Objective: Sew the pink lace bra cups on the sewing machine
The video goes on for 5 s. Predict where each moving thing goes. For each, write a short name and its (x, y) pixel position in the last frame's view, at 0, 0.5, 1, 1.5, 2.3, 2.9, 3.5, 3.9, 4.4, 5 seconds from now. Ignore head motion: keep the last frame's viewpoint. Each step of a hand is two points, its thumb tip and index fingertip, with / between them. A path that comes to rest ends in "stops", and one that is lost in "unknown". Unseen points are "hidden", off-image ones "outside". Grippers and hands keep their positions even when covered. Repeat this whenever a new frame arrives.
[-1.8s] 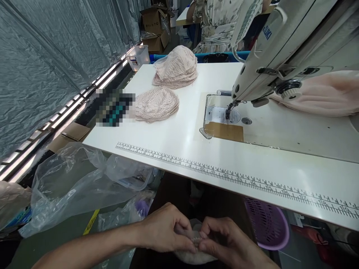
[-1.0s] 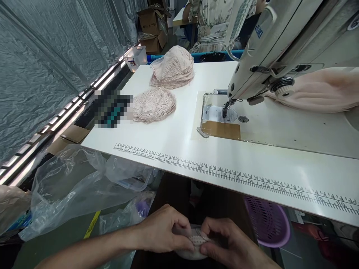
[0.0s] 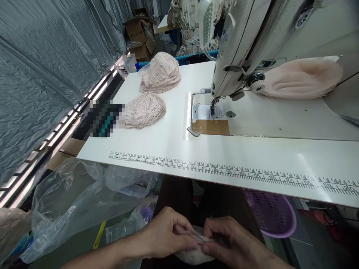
pink lace bra cup with sheer lining: (195, 247) (195, 248) (195, 246) (198, 245) (215, 244) (213, 243) (211, 245) (212, 245) (211, 244) (210, 247)
left hand: (199, 247)/(195, 247) (201, 249)/(201, 246) (200, 246)/(197, 247) (198, 244)/(199, 246) (219, 242)/(216, 243) (217, 261)/(218, 245) (213, 255)/(213, 240) (211, 253)/(213, 242) (213, 256)/(215, 244) (218, 256)/(216, 243)
right hand: (205, 246)/(210, 250) (205, 246)/(210, 249) (205, 263)/(209, 252) (204, 245)/(214, 254) (224, 247)/(225, 244) (217, 247)/(222, 245) (227, 256)/(225, 246) (230, 257)/(228, 248) (218, 244)/(222, 245) (214, 240)/(221, 248)

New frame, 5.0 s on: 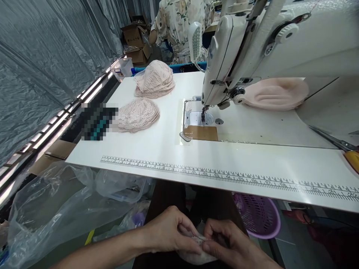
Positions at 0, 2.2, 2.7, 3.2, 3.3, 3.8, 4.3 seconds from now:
pink lace bra cup with sheer lining: (198, 249) (193, 247) (191, 245) (194, 239) (194, 240) (189, 239) (192, 248)
scissors with red and yellow handles: (344, 146) hidden hidden (310, 149) stops
left hand: (205, 257)/(204, 245) (193, 259)/(192, 246) (195, 255)/(193, 238) (196, 255)/(194, 221) (195, 255)/(194, 223) (191, 250)/(193, 222) (196, 254)/(192, 247)

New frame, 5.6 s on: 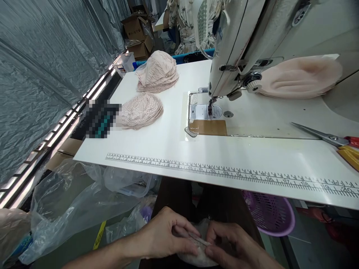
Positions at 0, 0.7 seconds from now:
left hand: (203, 257)/(199, 239) (203, 254)/(197, 247)

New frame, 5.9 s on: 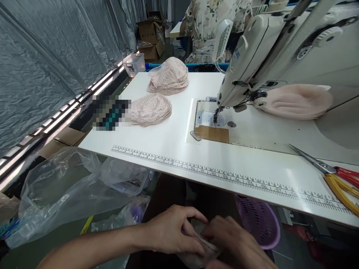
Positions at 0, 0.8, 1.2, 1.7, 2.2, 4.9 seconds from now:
pink lace bra cup with sheer lining: (201, 247) (196, 238) (195, 237) (193, 236) (193, 240) (208, 249)
left hand: (209, 262)/(206, 224) (200, 249)/(199, 239) (199, 246)/(197, 237) (196, 240)/(195, 239) (193, 244)/(195, 244) (211, 251)/(209, 230)

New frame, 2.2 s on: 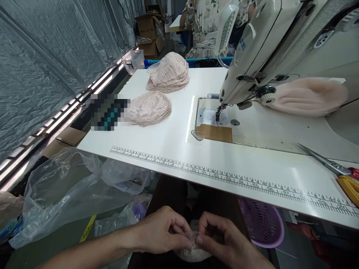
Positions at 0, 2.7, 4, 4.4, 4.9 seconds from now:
pink lace bra cup with sheer lining: (194, 244) (209, 255) (196, 246) (198, 248) (196, 254)
left hand: (194, 249)/(196, 249) (212, 257)/(210, 234) (190, 256)/(189, 250) (191, 261)/(194, 251) (194, 266)/(197, 256)

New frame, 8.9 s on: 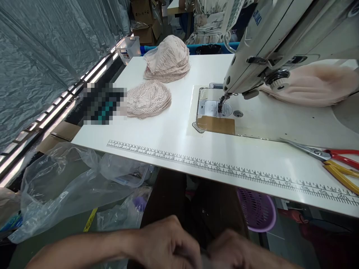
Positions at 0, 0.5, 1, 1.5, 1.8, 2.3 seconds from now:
pink lace bra cup with sheer lining: (204, 260) (199, 245) (195, 237) (191, 244) stops
left hand: outside (195, 247)/(197, 243) (192, 250)/(195, 237) (189, 249)/(191, 240) (187, 245)/(191, 241) (185, 244)/(192, 243)
right hand: outside (215, 263)/(223, 261) (204, 236)/(215, 247) (197, 240)/(206, 249) (198, 244)/(205, 249) (195, 249)/(205, 251)

